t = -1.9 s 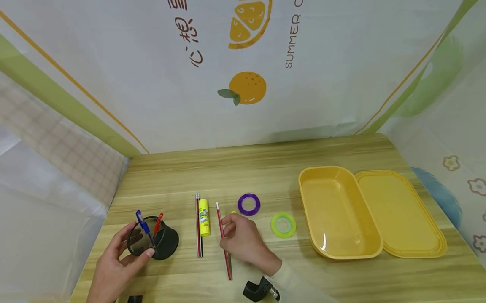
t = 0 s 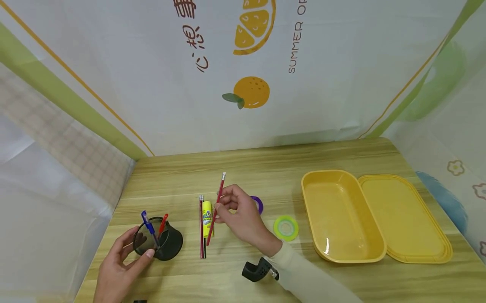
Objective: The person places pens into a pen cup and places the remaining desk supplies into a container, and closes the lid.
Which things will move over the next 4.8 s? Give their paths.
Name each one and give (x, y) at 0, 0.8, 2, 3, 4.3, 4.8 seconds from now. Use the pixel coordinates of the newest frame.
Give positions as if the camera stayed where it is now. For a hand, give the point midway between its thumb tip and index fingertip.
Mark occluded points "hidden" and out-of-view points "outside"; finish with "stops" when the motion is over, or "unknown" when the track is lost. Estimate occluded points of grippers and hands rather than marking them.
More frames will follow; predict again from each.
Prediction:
red striped pencil: (216, 209) (180, 206) (168, 216) (166, 227) stops
black striped pencil: (204, 229) (204, 229) (204, 229) (204, 229) (204, 229) (193, 229)
right hand: (212, 202) (177, 201) (166, 213) (169, 218) (191, 231) (194, 236)

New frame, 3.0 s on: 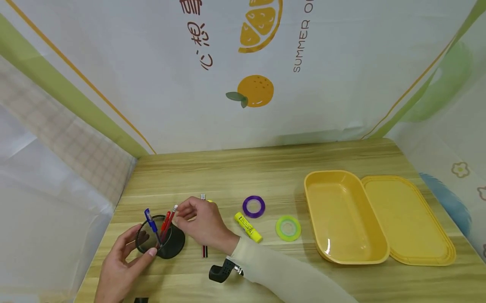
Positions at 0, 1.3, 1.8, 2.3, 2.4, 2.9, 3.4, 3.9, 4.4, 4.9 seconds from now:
black striped pencil: (207, 251) (207, 251) (202, 228) (201, 228) (201, 228) (202, 227) (203, 226) (204, 226) (204, 217) (202, 210)
red striped pencil: (204, 251) (204, 251) (199, 228) stops
yellow glue stick: (210, 201) (210, 201) (210, 216) (213, 214) (214, 213) (216, 210) (218, 210) (218, 208) (219, 206) (207, 202)
right hand: (171, 217) (193, 230) (195, 235) (198, 235) (198, 234) (199, 232) (199, 232) (198, 233) (199, 222) (195, 213)

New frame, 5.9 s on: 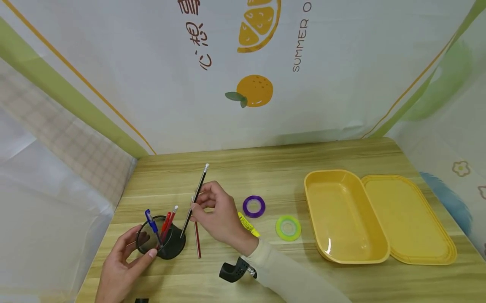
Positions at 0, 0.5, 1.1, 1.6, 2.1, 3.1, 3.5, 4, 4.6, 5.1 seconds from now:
black striped pencil: (194, 201) (182, 208) (174, 212) (171, 221) (174, 222) stops
yellow glue stick: (216, 218) (222, 227) (222, 227) (222, 227) (222, 227) (206, 218) (199, 214) (211, 214) stops
right hand: (189, 202) (178, 208) (171, 212) (167, 223) (169, 226) (180, 229) (185, 230) (185, 228) stops

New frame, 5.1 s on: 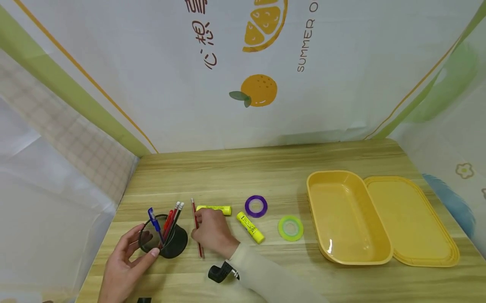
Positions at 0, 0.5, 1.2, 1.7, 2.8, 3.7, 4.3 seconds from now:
red striped pencil: (197, 227) (195, 227) (199, 211) (195, 209) (175, 218) stops
yellow glue stick: (214, 210) (227, 214) (202, 229) (202, 229) (202, 229) (202, 287) (201, 294)
left hand: (147, 235) (147, 235) (147, 236) (147, 236) (147, 246) (152, 255) (149, 247)
right hand: (191, 225) (189, 222) (192, 211) (189, 212) (169, 219) (173, 214) (174, 215)

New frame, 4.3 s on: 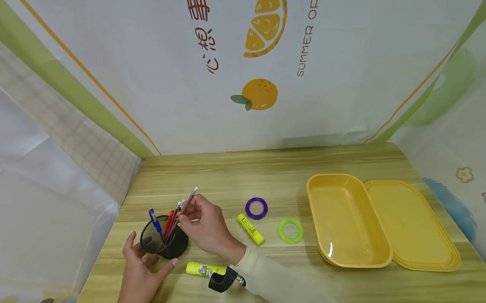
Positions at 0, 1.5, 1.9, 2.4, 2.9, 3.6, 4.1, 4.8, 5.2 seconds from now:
red striped pencil: (178, 216) (173, 226) stops
yellow glue stick: (206, 270) (206, 270) (206, 270) hidden hidden (188, 302) (190, 300) (199, 292) (213, 294)
right hand: (176, 215) (170, 227) (172, 257) (175, 296) outside outside (179, 302) (184, 294) (189, 285)

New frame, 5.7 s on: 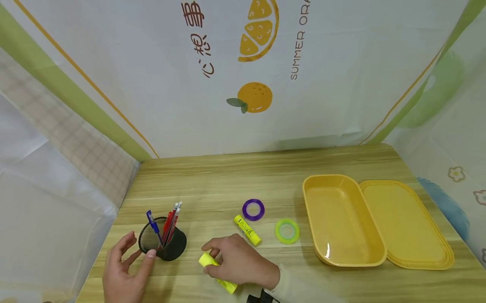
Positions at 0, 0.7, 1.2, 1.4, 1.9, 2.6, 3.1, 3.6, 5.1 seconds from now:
yellow glue stick: (218, 274) (248, 246) (277, 231) (291, 227) (316, 221) (329, 221) (329, 230) (325, 238) (321, 238)
left hand: (139, 242) (147, 241) (196, 229) (220, 229) (262, 234) (298, 236) (313, 238) stops
right hand: (199, 264) (232, 232) (263, 216) (277, 211) (306, 202) (322, 203) (321, 214) (315, 222) (314, 225)

